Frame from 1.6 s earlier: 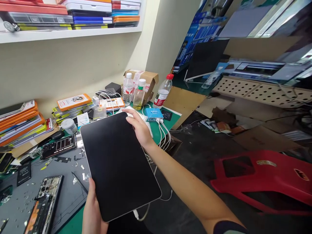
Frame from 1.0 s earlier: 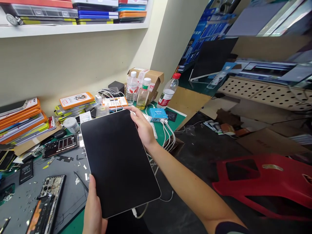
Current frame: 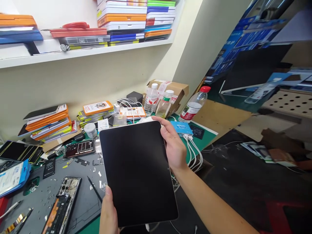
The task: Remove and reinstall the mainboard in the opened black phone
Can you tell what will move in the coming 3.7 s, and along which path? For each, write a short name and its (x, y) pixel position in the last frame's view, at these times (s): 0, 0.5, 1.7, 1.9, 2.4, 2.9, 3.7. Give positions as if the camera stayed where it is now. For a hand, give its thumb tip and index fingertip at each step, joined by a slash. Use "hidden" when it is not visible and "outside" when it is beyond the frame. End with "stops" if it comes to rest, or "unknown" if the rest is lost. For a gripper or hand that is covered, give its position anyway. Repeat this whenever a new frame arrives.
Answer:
black-screen tablet: (138, 173) (140, 165) (139, 147) (138, 144) (137, 144) (148, 145) (180, 129)
left hand: (110, 185)/(114, 179) (107, 172)/(115, 169) (108, 150)/(115, 147) (106, 148)/(115, 145) (104, 149)/(112, 147) (118, 156)/(127, 152) (166, 164)/(157, 153)
right hand: (160, 127)/(153, 119) (161, 124)/(152, 120) (179, 190)/(181, 171) (180, 196)/(185, 172) (180, 204)/(185, 180) (187, 132)/(169, 128) (198, 125)/(200, 118)

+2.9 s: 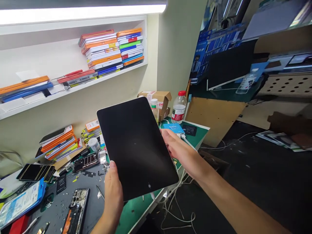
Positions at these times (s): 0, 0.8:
black-screen tablet: (136, 148) (153, 132)
left hand: (114, 160)/(124, 158) (144, 158)/(141, 152)
right hand: (159, 133)/(152, 132) (164, 127)/(169, 121)

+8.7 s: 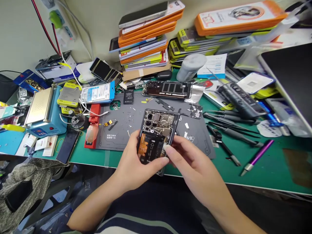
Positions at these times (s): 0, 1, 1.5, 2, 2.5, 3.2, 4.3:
opened black phone with exposed mainboard: (156, 138) (152, 142) (153, 142) (155, 142) (158, 143) (159, 144) (162, 147)
left hand: (165, 157)/(147, 132) (149, 146)/(141, 144) (152, 148)/(142, 145) (154, 147)/(144, 145) (158, 147)/(146, 146) (163, 152)/(146, 148) (165, 154)/(149, 150)
right hand: (166, 147)/(159, 139) (155, 148)/(155, 145) (157, 146)/(157, 146) (158, 144)/(159, 146) (163, 146)/(164, 149) (163, 148)/(179, 146) (161, 150)/(165, 143)

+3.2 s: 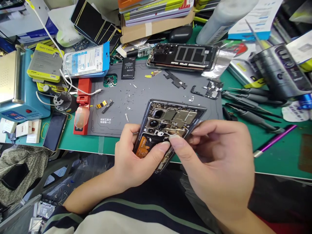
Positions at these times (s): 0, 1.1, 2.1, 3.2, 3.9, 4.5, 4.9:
opened black phone with exposed mainboard: (165, 133) (169, 137) (158, 150) (162, 151) stops
left hand: (169, 143)/(147, 136) (173, 146)/(150, 139) (162, 149)/(155, 139) (158, 145)/(156, 147) (155, 147)/(155, 150) (154, 146)/(156, 146) (154, 147)/(157, 145)
right hand: (171, 139)/(196, 138) (168, 141)/(175, 132) unknown

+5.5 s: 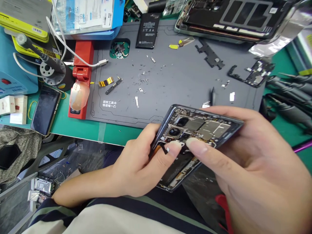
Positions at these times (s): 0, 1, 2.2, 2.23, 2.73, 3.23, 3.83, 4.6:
opened black phone with exposed mainboard: (189, 143) (180, 149) (180, 152) stops
left hand: (180, 144)/(175, 137) (172, 145)/(177, 128) (171, 148)/(180, 137) (171, 148)/(180, 138) (171, 147)/(178, 132) (171, 146)/(173, 132) stops
right hand: (183, 141)/(200, 114) (190, 144)/(189, 138) (188, 144)/(195, 135) (186, 144)/(193, 137) (182, 141)/(189, 140) (184, 150)/(186, 148) (186, 162)/(177, 147) (189, 163)/(180, 149)

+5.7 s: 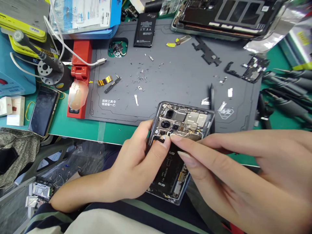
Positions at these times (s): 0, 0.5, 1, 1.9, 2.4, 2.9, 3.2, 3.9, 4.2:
opened black phone with exposed mainboard: (177, 148) (175, 148) (184, 150) (189, 153) (191, 153) (190, 153) (190, 154) (185, 151) (185, 149)
left hand: (169, 136)/(171, 127) (177, 138)/(169, 133) (186, 139)/(172, 138) (199, 145)/(178, 146) (200, 144)/(174, 148) (200, 148)/(179, 143) (197, 149)/(174, 151) (193, 144)/(178, 135) (192, 144)/(176, 135)

